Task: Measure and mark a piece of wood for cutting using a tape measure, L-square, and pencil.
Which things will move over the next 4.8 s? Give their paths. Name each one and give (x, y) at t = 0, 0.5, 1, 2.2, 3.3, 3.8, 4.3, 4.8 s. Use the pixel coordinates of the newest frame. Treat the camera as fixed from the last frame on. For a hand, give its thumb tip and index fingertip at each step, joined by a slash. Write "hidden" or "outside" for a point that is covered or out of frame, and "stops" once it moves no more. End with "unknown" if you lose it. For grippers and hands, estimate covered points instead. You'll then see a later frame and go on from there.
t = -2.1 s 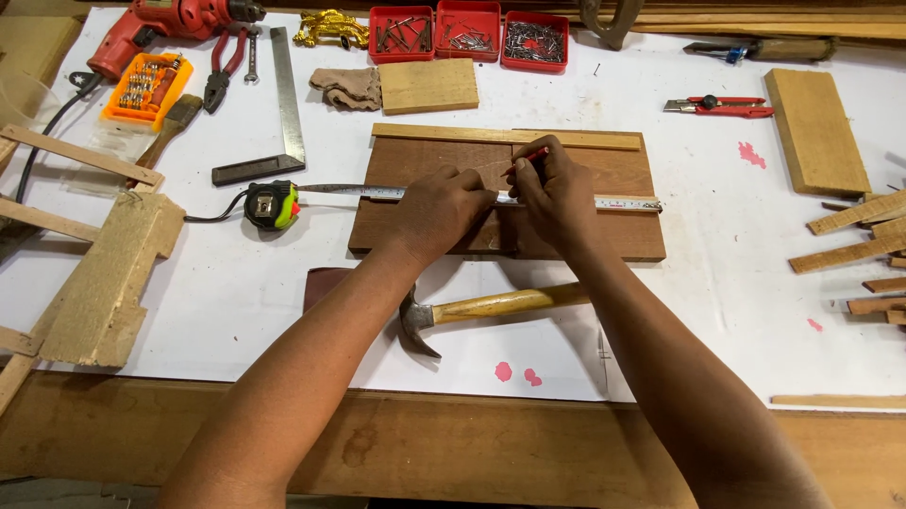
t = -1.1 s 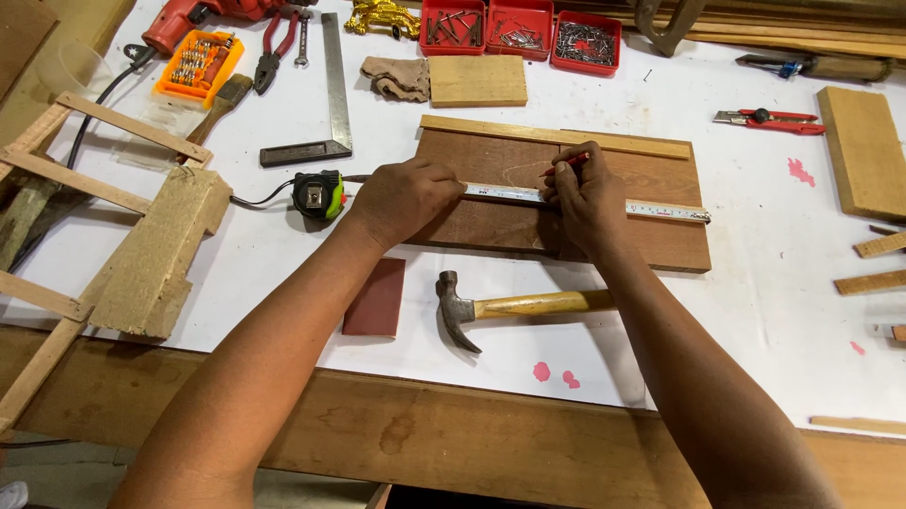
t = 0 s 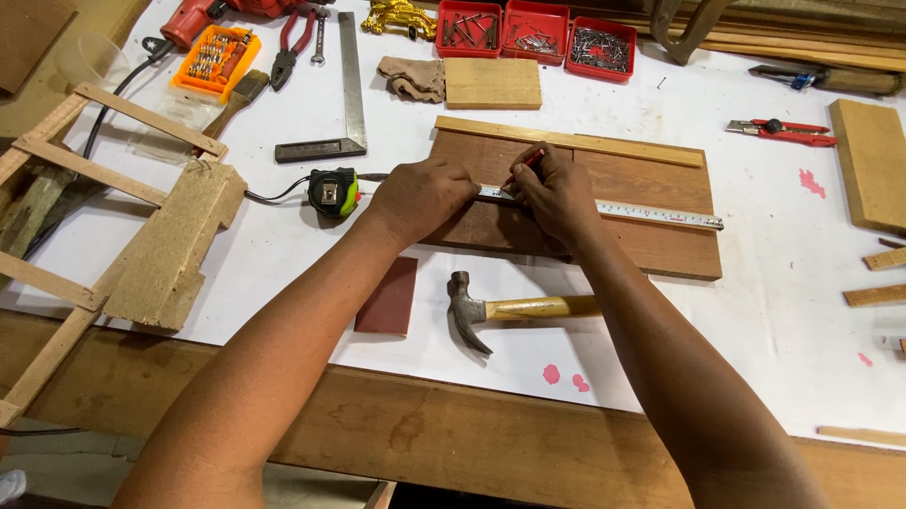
green and black tape measure: (333, 192) (333, 191) (333, 188) (342, 195) (329, 176) (332, 177) (359, 208) (322, 147)
red pencil: (524, 167) (530, 162) (529, 157) hidden (622, 233) stops
thin pale wood strip: hidden hidden hidden (700, 235) (587, 196) stops
left hand: (466, 195)/(466, 195) (463, 194)/(467, 193) (465, 192)/(468, 190) (558, 223)/(554, 209) (370, 191)/(344, 148) (358, 187)/(339, 154) (384, 216)/(361, 163) (348, 173)/(326, 126)
right hand: (517, 165)/(517, 168) (524, 158)/(522, 161) (522, 155)/(519, 157) (564, 228)/(576, 212) (373, 156)/(368, 148) (403, 174)/(408, 168) (397, 205)/(393, 185) (345, 154)/(344, 129)

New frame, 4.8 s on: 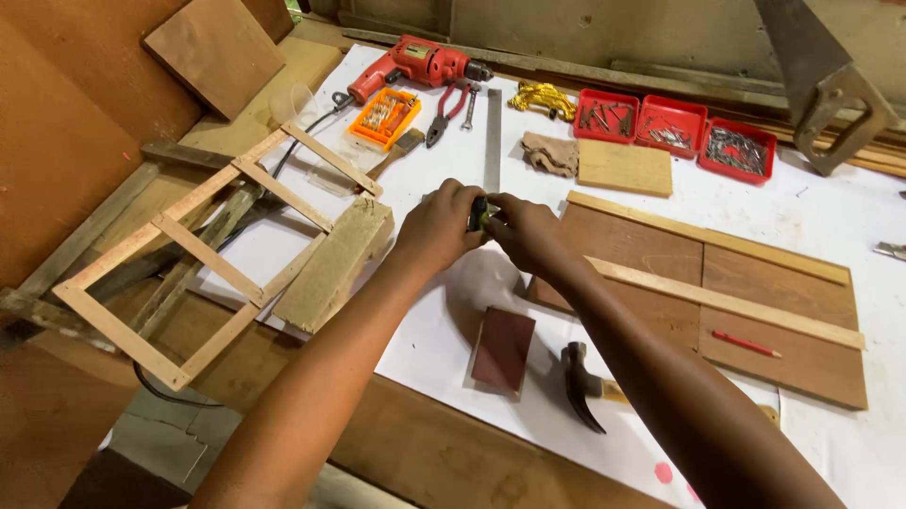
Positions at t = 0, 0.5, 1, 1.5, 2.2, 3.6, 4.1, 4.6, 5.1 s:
green and black tape measure: (478, 213) (474, 159) (475, 158) (469, 157) (460, 155) stops
metal L-square: (493, 153) (493, 153) (493, 153) (493, 153) (493, 153) (529, 157) (762, 224) (777, 262) (766, 266)
left hand: (486, 238)/(478, 195) (478, 182)/(470, 154) (472, 178)/(469, 151) (533, 195)/(534, 142) (729, 348)/(734, 315) (508, 230)/(503, 214) (714, 288)/(723, 271) (719, 318)/(718, 302) (731, 335)/(742, 305)
right hand: (489, 221)/(490, 200) (480, 170)/(485, 156) (480, 164)/(486, 158) (535, 182)/(538, 161) (728, 339)/(726, 325) (536, 225)/(529, 210) (758, 308)/(772, 291) (754, 352)/(782, 341) (795, 345)/(797, 338)

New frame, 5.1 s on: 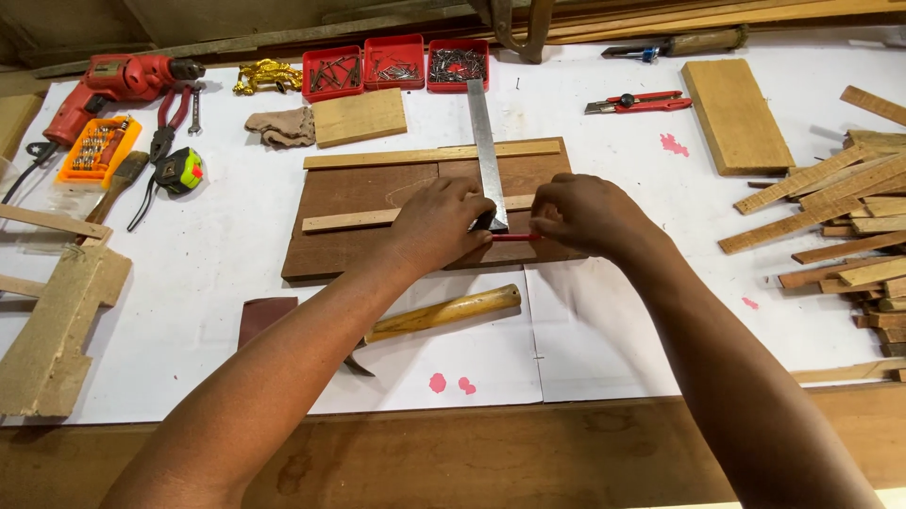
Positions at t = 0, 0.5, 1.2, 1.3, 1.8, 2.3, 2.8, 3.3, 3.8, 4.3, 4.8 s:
red pencil: (515, 238) (515, 238) (515, 238) (515, 238) (510, 282) (508, 273) (541, 171) (529, 181) (524, 184) stops
left hand: (486, 238)/(488, 208) (488, 234)/(493, 211) (487, 236)/(489, 213) (487, 237)/(489, 213) (490, 281)/(484, 277) (499, 261)/(488, 259) (498, 244)/(490, 202) (491, 243)/(488, 212) stops
right hand: (538, 224)/(541, 217) (524, 212)/(525, 205) (521, 212)/(523, 205) (521, 214)/(523, 204) (526, 271)/(520, 263) (515, 266)/(515, 256) (528, 170)/(533, 177) (519, 179)/(519, 188) (513, 186)/(515, 194) (510, 187)/(512, 196) (509, 180)/(510, 190)

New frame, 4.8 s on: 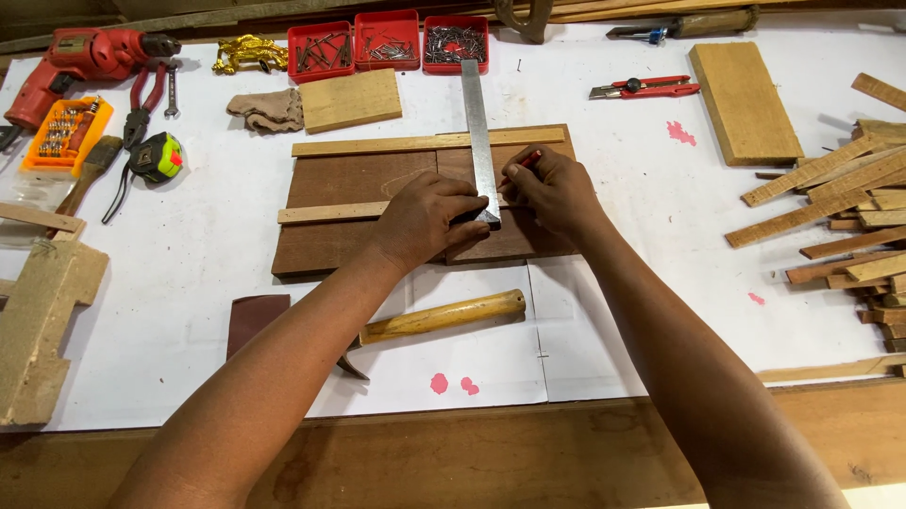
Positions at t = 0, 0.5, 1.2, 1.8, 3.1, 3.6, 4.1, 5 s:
red pencil: (521, 167) (523, 169) (525, 212) hidden hidden (533, 230) (494, 205) (471, 191)
metal L-square: (481, 151) (480, 150) (496, 168) (408, 159) (369, 194) (396, 181) (396, 181) (362, 193)
thin pale wood strip: (378, 209) (378, 209) (378, 209) (429, 250) (385, 244) (350, 262) stops
left hand: (485, 231)/(484, 203) (487, 229)/(484, 202) (477, 234)/(473, 201) (409, 223)/(403, 196) (422, 242)/(424, 220) (504, 240)/(510, 216) (477, 203)/(473, 204) (433, 251)/(426, 222)
right hand: (509, 166)/(510, 177) (509, 171)/(512, 183) (522, 228)/(547, 218) (472, 224)/(478, 192) (455, 218)/(461, 203) (531, 223)/(534, 203) (497, 222)/(509, 215) (467, 190)/(472, 189)

